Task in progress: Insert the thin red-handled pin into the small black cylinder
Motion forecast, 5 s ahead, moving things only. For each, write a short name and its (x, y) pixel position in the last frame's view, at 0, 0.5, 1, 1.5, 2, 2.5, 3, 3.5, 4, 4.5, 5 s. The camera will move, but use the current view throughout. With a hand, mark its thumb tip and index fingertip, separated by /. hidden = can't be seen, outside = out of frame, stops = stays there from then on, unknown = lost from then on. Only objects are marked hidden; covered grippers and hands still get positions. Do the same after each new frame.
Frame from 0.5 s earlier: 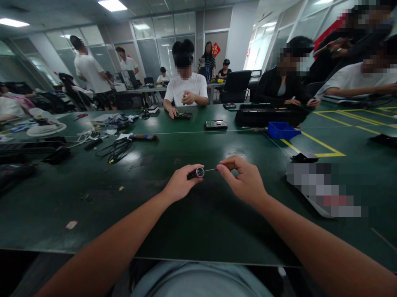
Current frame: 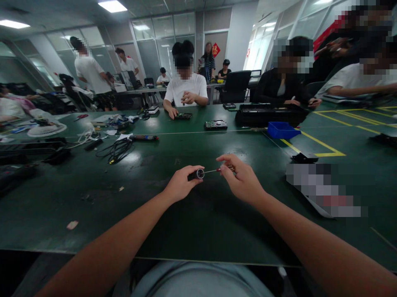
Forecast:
right hand: (221, 166)/(215, 162) (221, 162)/(220, 164) (228, 153)/(226, 159) (223, 162)/(221, 163) (222, 169)/(220, 170) (220, 168)/(219, 169) (223, 161)/(221, 165) (223, 163)/(220, 159) (224, 159)/(222, 160) (229, 154)/(225, 159) (221, 160)/(222, 165)

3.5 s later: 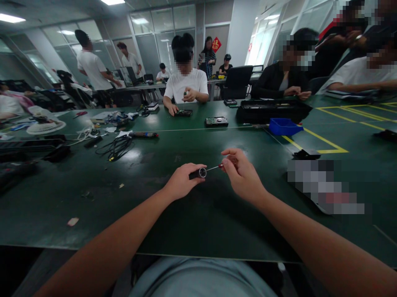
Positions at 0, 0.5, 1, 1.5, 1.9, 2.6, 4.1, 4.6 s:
thin red-handled pin tool: (220, 167) (220, 162) (223, 160) (219, 164) (220, 165) (221, 166) (225, 157) (227, 155)
small black cylinder: (199, 173) (198, 171) (199, 172) (198, 172) (197, 171) (197, 173) (194, 168) (202, 187)
left hand: (203, 179)/(207, 167) (203, 178)/(206, 166) (202, 177)/(207, 165) (202, 178)/(205, 166) (202, 177)/(205, 165) (201, 179)/(206, 166) (198, 173)/(201, 165) (209, 191)/(213, 185)
right hand: (223, 160)/(221, 156) (225, 155)/(223, 157) (230, 150)/(226, 155) (221, 157)/(223, 162) (223, 159)/(219, 164) (224, 158)/(218, 158) (232, 147)/(229, 154) (236, 145)/(231, 150)

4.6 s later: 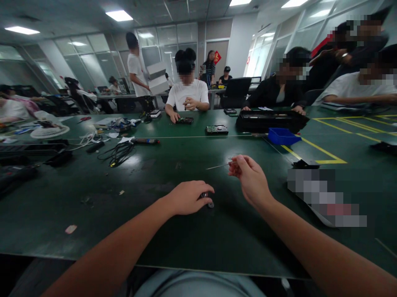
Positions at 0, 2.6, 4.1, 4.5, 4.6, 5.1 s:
small black cylinder: hidden hidden hidden (66, 176) (100, 168) (191, 176)
right hand: (237, 155)/(233, 160) (235, 155)/(231, 161) (233, 156)/(230, 163) (232, 157)/(229, 164) (232, 157)/(228, 164) (229, 160)/(226, 163)

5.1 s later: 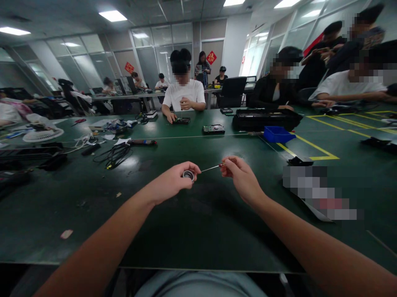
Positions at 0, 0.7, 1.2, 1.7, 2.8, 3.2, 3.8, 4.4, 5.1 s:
thin red-handled pin tool: (221, 166) (220, 168) (217, 169) (217, 168) (217, 175) (217, 174) (220, 167) (216, 174) (217, 173)
small black cylinder: (188, 176) (194, 177) stops
left hand: (191, 186)/(200, 176) (197, 183)/(201, 171) stops
right hand: (225, 159)/(222, 162) (226, 159)/(222, 162) (221, 162)/(218, 163) (221, 163)/(218, 165) (220, 169)/(214, 165) (221, 168)/(217, 165) (227, 157)/(222, 164) (216, 169)/(219, 175) (221, 168)/(216, 166)

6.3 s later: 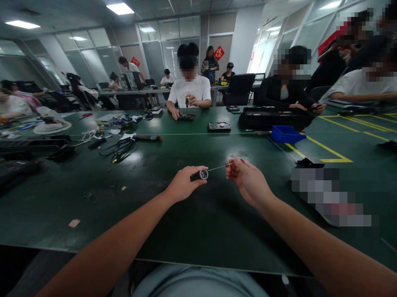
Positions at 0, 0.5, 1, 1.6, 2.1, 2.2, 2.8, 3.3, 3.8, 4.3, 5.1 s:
thin red-handled pin tool: (226, 165) (224, 168) (223, 171) (223, 174) (223, 173) (223, 173) (223, 168) (227, 165) (224, 168) (221, 171) (222, 172)
right hand: (232, 157)/(229, 162) (228, 162)/(226, 165) (226, 168)/(224, 166) (227, 166)/(221, 169) (226, 168)/(222, 163) (227, 169)/(223, 162) (228, 162)/(223, 164) (234, 155)/(230, 161) (229, 163)/(225, 164) (224, 169)/(221, 168) (224, 170)/(221, 168)

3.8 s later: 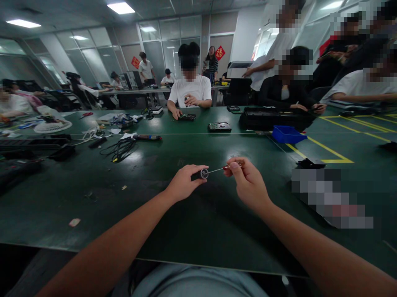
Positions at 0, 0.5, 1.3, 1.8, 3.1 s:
thin red-handled pin tool: (225, 168) (222, 171) (223, 172) (223, 171) (241, 159)
small black cylinder: (201, 174) (202, 176) (202, 176) (202, 176) (223, 176)
left hand: (205, 180)/(209, 168) (206, 181)/(210, 168) (206, 181)/(210, 167) (206, 181)/(209, 166) (226, 181)/(225, 177)
right hand: (230, 163)/(226, 164) (225, 169)/(222, 168) (225, 170)/(222, 168) (225, 169)/(222, 168) (248, 158)/(243, 155)

